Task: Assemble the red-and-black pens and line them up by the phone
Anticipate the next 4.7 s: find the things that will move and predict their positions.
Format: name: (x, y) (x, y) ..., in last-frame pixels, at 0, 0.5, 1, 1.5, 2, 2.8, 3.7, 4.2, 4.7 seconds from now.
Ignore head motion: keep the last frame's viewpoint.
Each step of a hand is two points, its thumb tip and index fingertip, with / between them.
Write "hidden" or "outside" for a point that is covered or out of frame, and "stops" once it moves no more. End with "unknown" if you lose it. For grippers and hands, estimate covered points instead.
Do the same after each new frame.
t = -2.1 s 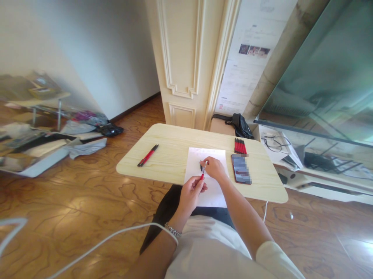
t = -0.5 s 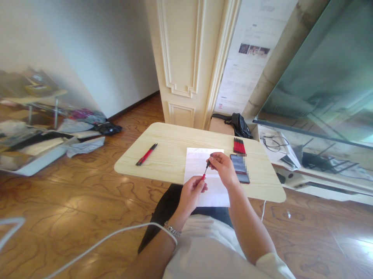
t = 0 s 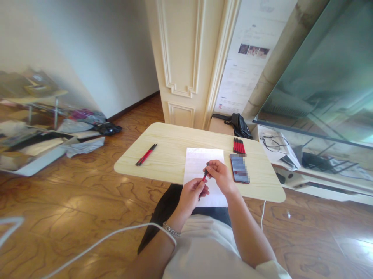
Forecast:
red-and-black pen: (203, 181) (207, 180) (206, 181) (206, 184) (207, 183) (206, 187) (201, 175) (216, 172) (223, 177)
black pen grip tip: (206, 172) (209, 171) (211, 171) (209, 175) (210, 174) (209, 177) (192, 165) (207, 176) (215, 186)
left hand: (204, 182)/(207, 182) (209, 184)/(208, 185) (209, 185)/(207, 186) (210, 186)/(207, 188) (209, 186)/(208, 187) (209, 187)/(208, 188) (202, 176)/(202, 173) (209, 183)/(208, 176) (202, 181)/(200, 175)
right hand: (209, 167)/(208, 166) (210, 171)/(207, 170) (210, 172)/(210, 173) (206, 173)/(209, 177) (208, 172)/(209, 174) (211, 172)/(208, 172) (209, 179)/(207, 176) (231, 164)/(227, 167) (234, 161)/(227, 170)

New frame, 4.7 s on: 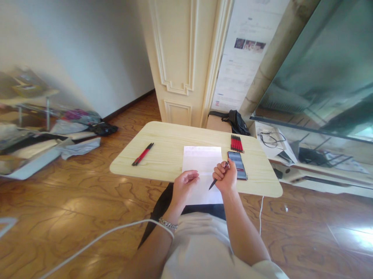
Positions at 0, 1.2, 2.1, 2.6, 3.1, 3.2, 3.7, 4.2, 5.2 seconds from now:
red-and-black pen: (220, 174) (219, 151) (214, 152) (215, 152) (217, 153) (222, 154) (221, 160) (218, 155) (236, 149)
black pen grip tip: (213, 184) (209, 150) (206, 154) (206, 154) (210, 157) (215, 162) (215, 170) (208, 159) hidden
left hand: (199, 179)/(197, 173) (201, 165)/(202, 160) (201, 166)/(201, 159) (201, 166)/(200, 159) (200, 166)/(200, 159) (200, 166)/(201, 160) (201, 166)/(201, 161) (203, 166)/(204, 164) (214, 164)/(212, 159)
right hand: (231, 159)/(224, 168) (226, 144)/(217, 150) (208, 153)/(207, 155) (209, 154)/(207, 156) (218, 146)/(213, 152) (219, 147)/(216, 151) (231, 148)/(223, 158) (230, 148)/(228, 149) (237, 155)/(236, 153)

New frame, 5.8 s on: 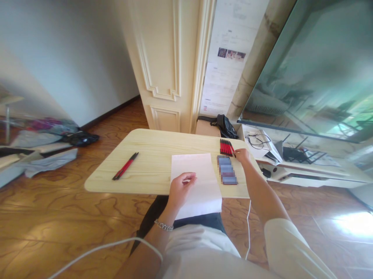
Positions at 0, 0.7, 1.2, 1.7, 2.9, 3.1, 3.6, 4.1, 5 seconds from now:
red-and-black pen: (127, 167) (127, 167) (127, 167) (125, 167) (187, 177) (189, 178) (190, 179) stops
black pen grip tip: hidden hidden hidden (131, 158) (189, 168) (191, 168) (190, 168) (190, 168) (191, 165)
left hand: (196, 178)/(196, 175) (195, 180)/(195, 177) (147, 173)/(148, 172) (126, 170)/(124, 172) (188, 181)/(184, 183) (192, 181)/(186, 183) (189, 181)/(186, 186) (178, 185)/(178, 189) (187, 182)/(190, 184)
right hand: (234, 152)/(235, 153) (232, 151)/(234, 152) (213, 166)/(213, 166) (199, 182)/(198, 180) (194, 182)/(194, 177) (196, 181)/(194, 177) (201, 179)/(196, 175) (199, 176)/(198, 174) (191, 169)/(189, 175)

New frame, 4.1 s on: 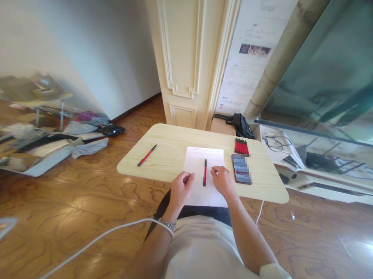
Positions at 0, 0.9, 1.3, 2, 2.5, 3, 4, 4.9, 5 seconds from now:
red-and-black pen: (205, 173) (206, 174) (205, 180) (207, 179) (206, 180) (207, 181) (205, 181) (204, 184) (203, 184)
black pen grip tip: (206, 163) (207, 160) (206, 166) (208, 169) (207, 172) (208, 170) (208, 170) (212, 163) (215, 157)
left hand: (194, 176)/(193, 180) (203, 175)/(204, 177) (209, 177)/(207, 181) (209, 178)/(211, 185) (208, 179)/(212, 183) (208, 179)/(212, 183) (208, 180)/(209, 188) (207, 181)/(210, 180) (206, 182)/(208, 181)
right hand: (213, 170)/(212, 169) (207, 164)/(204, 169) (209, 167)/(205, 167) (212, 165)/(205, 167) (209, 168)/(207, 168) (209, 169)/(207, 169) (208, 171)/(205, 170) (212, 164)/(210, 161) (214, 159)/(212, 156)

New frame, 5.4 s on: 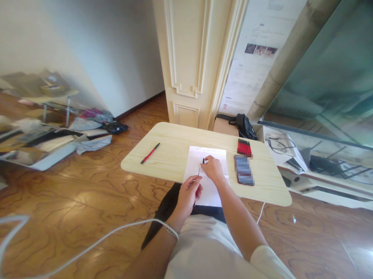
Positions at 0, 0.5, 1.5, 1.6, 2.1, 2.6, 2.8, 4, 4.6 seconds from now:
red-and-black pen: (196, 185) (197, 185) (200, 187) (200, 186) (204, 187) (203, 193) (203, 192) (208, 194) (206, 189)
thin pen ink refill: (199, 171) (199, 172) (202, 173) (203, 172) (208, 172) (213, 166) stops
left hand: (200, 179)/(202, 179) (200, 178)/(202, 178) (204, 180)/(205, 181) (204, 180)/(206, 181) (208, 181)/(210, 182) (207, 183)/(209, 180) (208, 182)/(208, 178) (210, 183)/(207, 183) (208, 181)/(208, 181)
right hand: (203, 164)/(205, 161) (205, 160)/(205, 165) (210, 165)/(211, 168) (210, 165)/(211, 168) (208, 173)/(207, 176) (213, 163)/(214, 165) (213, 162)/(214, 164) (214, 169)/(212, 169) (220, 163)/(218, 164)

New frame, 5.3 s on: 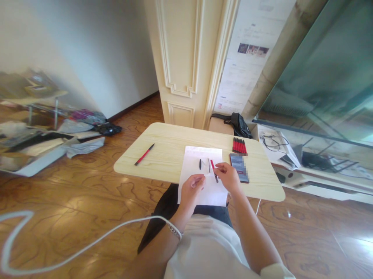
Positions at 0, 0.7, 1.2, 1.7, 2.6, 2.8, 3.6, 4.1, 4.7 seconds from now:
red-and-black pen: (214, 171) (217, 168) (217, 168) (217, 167) (213, 172) (204, 182) (201, 180) (203, 179) (205, 179)
right hand: (215, 170)/(215, 168) (219, 165)/(219, 167) (211, 183)/(208, 180) (219, 167)/(217, 166) (213, 163)/(212, 167) (207, 174)/(204, 175) (214, 166)/(211, 165) (212, 167)/(208, 166) (210, 174)/(206, 172)

